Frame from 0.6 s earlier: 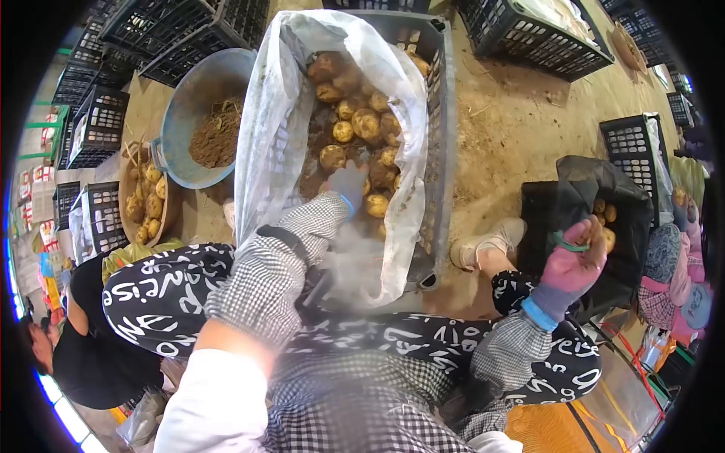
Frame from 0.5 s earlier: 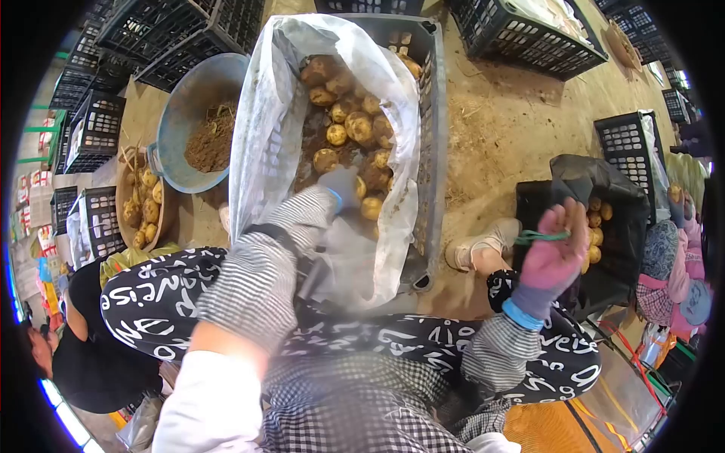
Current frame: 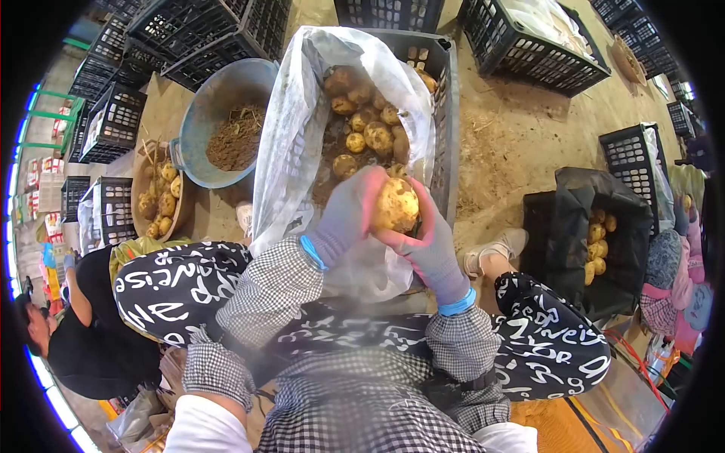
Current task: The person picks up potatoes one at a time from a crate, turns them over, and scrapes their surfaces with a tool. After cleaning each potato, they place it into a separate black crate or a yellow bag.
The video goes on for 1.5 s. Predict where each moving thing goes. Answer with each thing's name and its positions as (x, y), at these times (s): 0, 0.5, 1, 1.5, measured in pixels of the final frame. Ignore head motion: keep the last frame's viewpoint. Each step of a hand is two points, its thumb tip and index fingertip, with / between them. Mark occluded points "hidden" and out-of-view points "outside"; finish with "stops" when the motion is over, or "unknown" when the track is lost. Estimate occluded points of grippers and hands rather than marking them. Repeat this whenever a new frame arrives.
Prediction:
large yellow potato: (394, 206) (388, 222) (397, 205) (403, 213)
small green scraping tool: (512, 235) (468, 239) (417, 243) (421, 246)
left hand: (385, 178)/(387, 186) (365, 191)/(392, 203) (407, 222)/(382, 170) (392, 208)/(394, 187)
right hand: (382, 233)/(406, 180) (401, 208)/(411, 193) (425, 202)/(402, 195) (421, 207)/(408, 199)

